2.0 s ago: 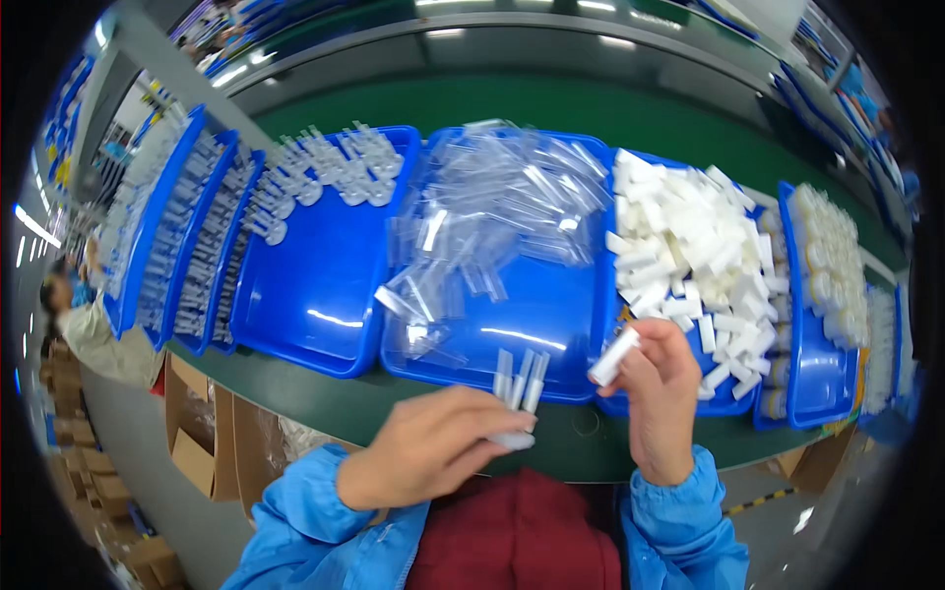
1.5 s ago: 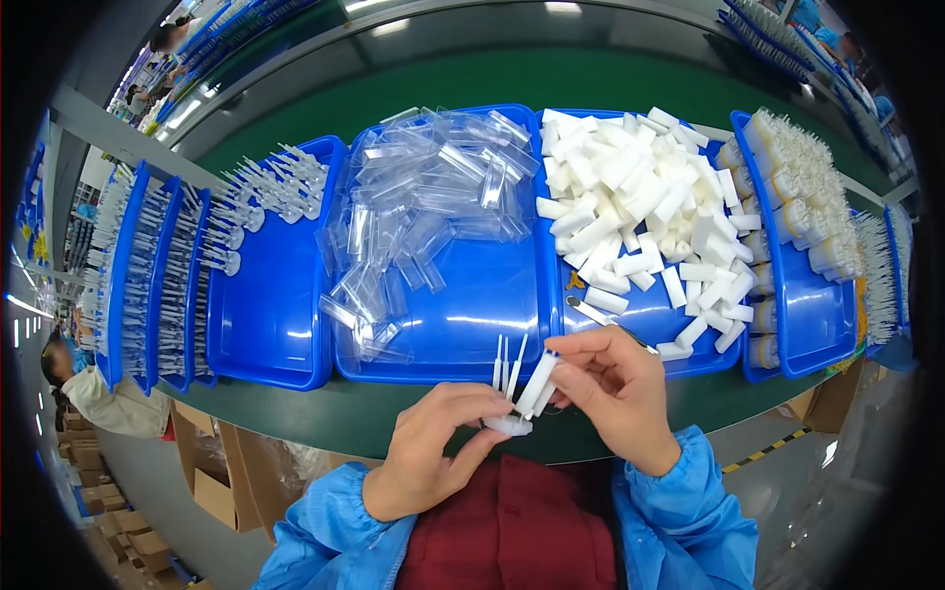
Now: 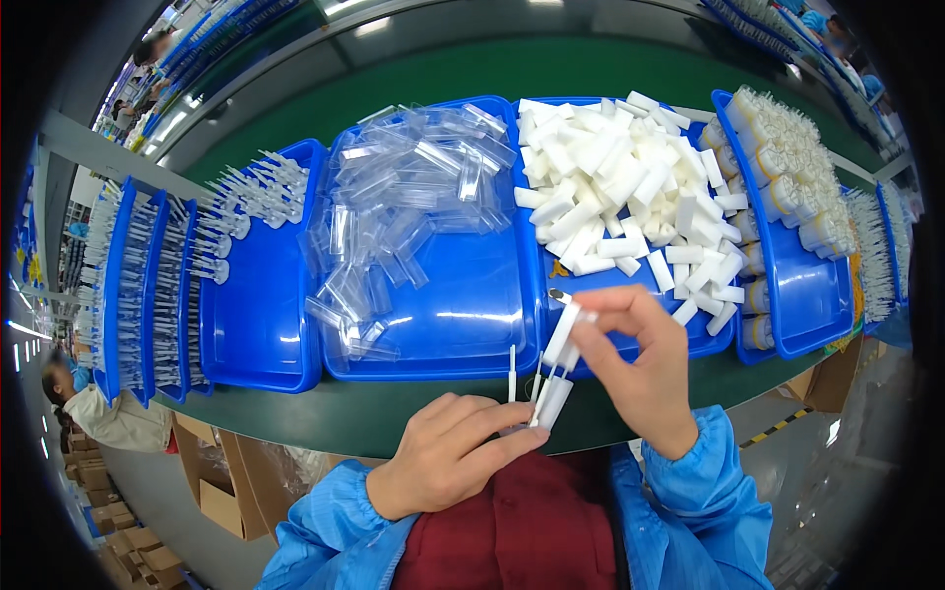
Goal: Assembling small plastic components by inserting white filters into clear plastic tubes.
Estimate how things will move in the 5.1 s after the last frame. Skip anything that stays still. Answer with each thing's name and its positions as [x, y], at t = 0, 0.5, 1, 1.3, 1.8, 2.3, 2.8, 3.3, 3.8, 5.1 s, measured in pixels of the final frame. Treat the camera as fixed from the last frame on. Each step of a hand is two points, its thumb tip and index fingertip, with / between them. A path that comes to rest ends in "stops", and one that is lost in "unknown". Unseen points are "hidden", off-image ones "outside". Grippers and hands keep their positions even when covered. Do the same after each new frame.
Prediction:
white pronged plastic base: [527, 413] [516, 409] [531, 413] [524, 391] [553, 407] [534, 398] [524, 391] [526, 372] [525, 373] [515, 374]
white foam filter: [563, 335] [526, 385] [540, 410] [538, 384] hidden hidden hidden hidden hidden hidden
white foam filter: [685, 311] [685, 311] [685, 311] [684, 312] [609, 321] [557, 377] hidden hidden hidden hidden
white foam filter: hidden hidden hidden hidden hidden [655, 298] [655, 298] [637, 300] [554, 386] hidden
left hand: [507, 440]/[539, 427] [501, 435]/[530, 424] [512, 434]/[514, 413] [511, 418]/[522, 405] [521, 450]/[557, 434] [508, 431]/[542, 423] [512, 418]/[515, 405] [513, 406]/[534, 394] [504, 408]/[531, 391] [498, 408]/[522, 397]
right hand: [578, 335]/[580, 304] [549, 381]/[536, 355] [552, 403]/[550, 376] [690, 330]/[675, 301] [614, 321]/[617, 281] [581, 367]/[574, 340] [614, 351]/[609, 323] [637, 323]/[641, 282] [558, 394]/[553, 348] [670, 337]/[662, 324]

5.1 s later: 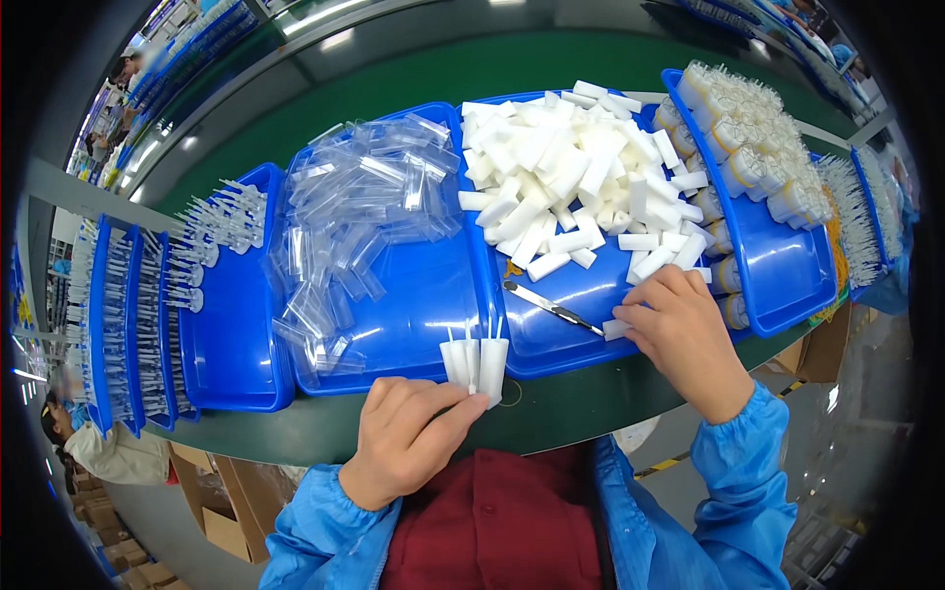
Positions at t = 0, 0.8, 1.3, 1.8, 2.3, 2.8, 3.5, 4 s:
white pronged plastic base: [475, 378] [489, 376] [499, 387] [495, 390] [497, 395] [492, 396] [494, 391] [486, 392]
white foam filter: [617, 329] [503, 373] [507, 362] [502, 390] hidden hidden hidden hidden
left hand: [463, 413]/[481, 400] [477, 425]/[500, 400] [479, 438]/[506, 411] [477, 413]/[466, 377] [474, 402]/[487, 375] [470, 397]/[488, 373] [481, 408]/[492, 370] [484, 415]/[488, 372]
right hand: [636, 326]/[626, 314] [538, 380]/[512, 341] [531, 363]/[532, 324] [519, 403]/[521, 365] [514, 417]/[521, 386] [510, 415]/[514, 388] [513, 400]/[515, 378] [500, 404]/[509, 381]

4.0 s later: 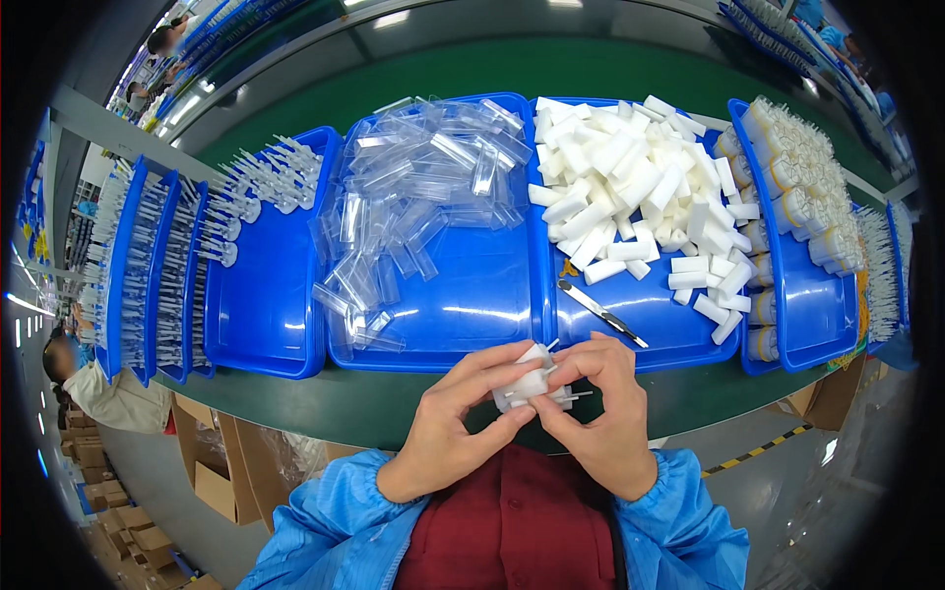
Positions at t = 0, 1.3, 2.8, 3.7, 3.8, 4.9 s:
white pronged plastic base: [529, 386] [275, 323] [487, 371] [484, 379] [485, 379] [486, 365]
clear plastic tube: hidden hidden [537, 372] [532, 372] [529, 372] [512, 371]
left hand: [522, 409]/[534, 366] [277, 343]/[259, 318] [485, 391]/[493, 353] [493, 397]/[497, 366] [493, 398]/[498, 366] [451, 386]/[456, 352]
right hand: [540, 400]/[556, 378] [323, 330]/[291, 284] [536, 381]/[535, 351] [529, 382]/[531, 353] [529, 383]/[530, 355] [515, 401]/[529, 327]

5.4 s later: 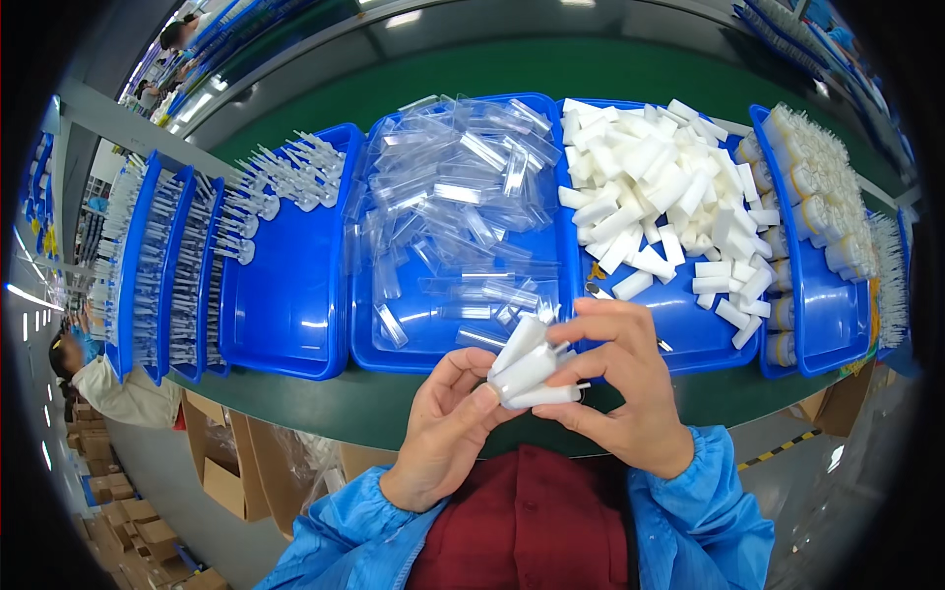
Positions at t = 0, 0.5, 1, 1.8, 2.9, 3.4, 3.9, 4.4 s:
white pronged plastic base: [527, 372] [537, 371] [537, 403] [471, 363] [520, 381] [526, 390] [520, 383] [531, 385]
clear plastic tube: [543, 395] [559, 385] [553, 422] hidden hidden hidden hidden hidden
clear plastic tube: hidden hidden hidden [555, 272] [580, 357] [574, 393] [548, 385] [557, 389]
left hand: [489, 389]/[495, 359] [515, 413]/[491, 360] [530, 442]/[529, 399] [471, 391]/[468, 353] [520, 408]/[522, 372] [527, 416]/[534, 386] [523, 404]/[525, 372] [499, 414]/[481, 396]
right hand: [546, 411]/[563, 382] [568, 405]/[573, 368] [567, 425]/[552, 389] [545, 292]/[544, 224] [550, 321]/[598, 327] [565, 345]/[592, 370] [530, 349]/[561, 360] [582, 377]/[590, 344]

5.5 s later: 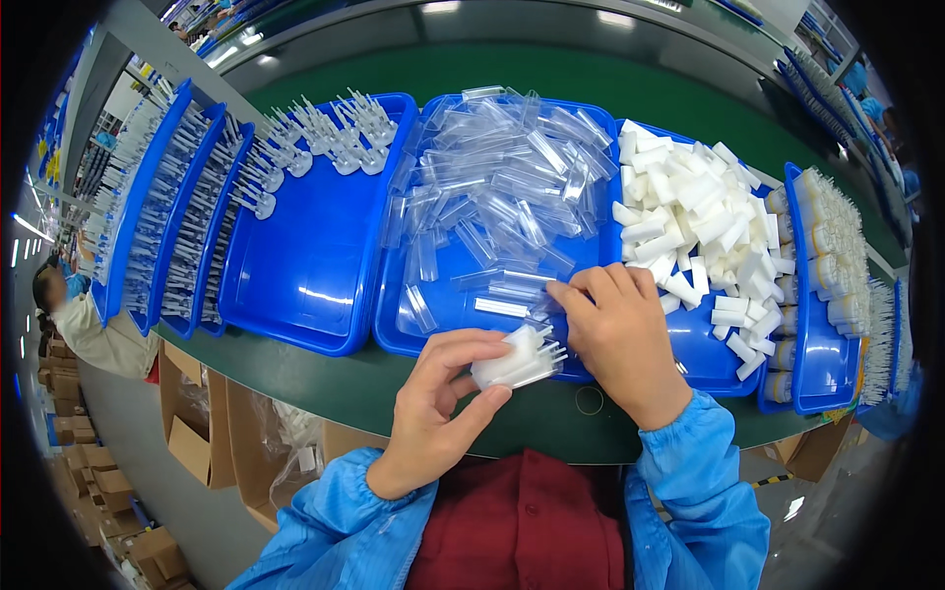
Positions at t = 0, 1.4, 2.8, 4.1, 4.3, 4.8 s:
white pronged plastic base: [514, 361] [531, 374] [534, 376] [524, 364] [535, 372] [532, 371]
clear plastic tube: [549, 305] [587, 373] [545, 374] hidden hidden hidden
left hand: [503, 392]/[498, 347] [530, 402]/[540, 367] [523, 415]/[527, 357] [517, 391]/[519, 354] [535, 401]/[535, 364] [524, 399]/[528, 364]
right hand: [580, 315]/[564, 286] [565, 381]/[587, 357] [547, 402]/[555, 359] [660, 315]/[618, 333] [664, 308]/[626, 341] [636, 344]/[623, 323]

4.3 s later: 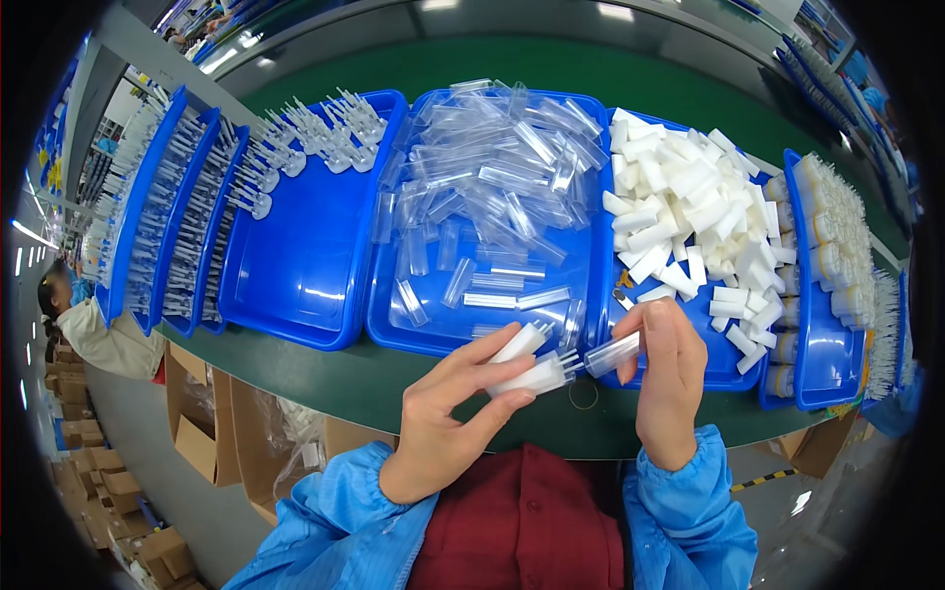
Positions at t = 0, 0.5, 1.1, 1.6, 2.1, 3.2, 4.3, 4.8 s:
white pronged plastic base: [526, 366] [523, 364] [520, 364] [520, 361] [535, 371] [473, 355] [507, 370] [506, 370]
clear plastic tube: [613, 354] [592, 345] [567, 361] [550, 368] [565, 375] hidden hidden hidden
clear plastic tube: [543, 298] [543, 298] [543, 298] [543, 298] [543, 298] [534, 299] [570, 357] [562, 366]
left hand: [526, 395]/[526, 357] [515, 393]/[520, 357] [518, 390]/[521, 356] [519, 387]/[523, 353] [506, 402]/[495, 361] [473, 375]/[476, 336] [510, 394]/[518, 357] [513, 388]/[517, 357]
right hand: [657, 300]/[619, 334] [627, 337]/[615, 316] [593, 366]/[589, 342] [580, 376]/[578, 353] [610, 357]/[608, 333] [558, 315]/[548, 298] [560, 371]/[581, 335] [560, 380]/[579, 339]

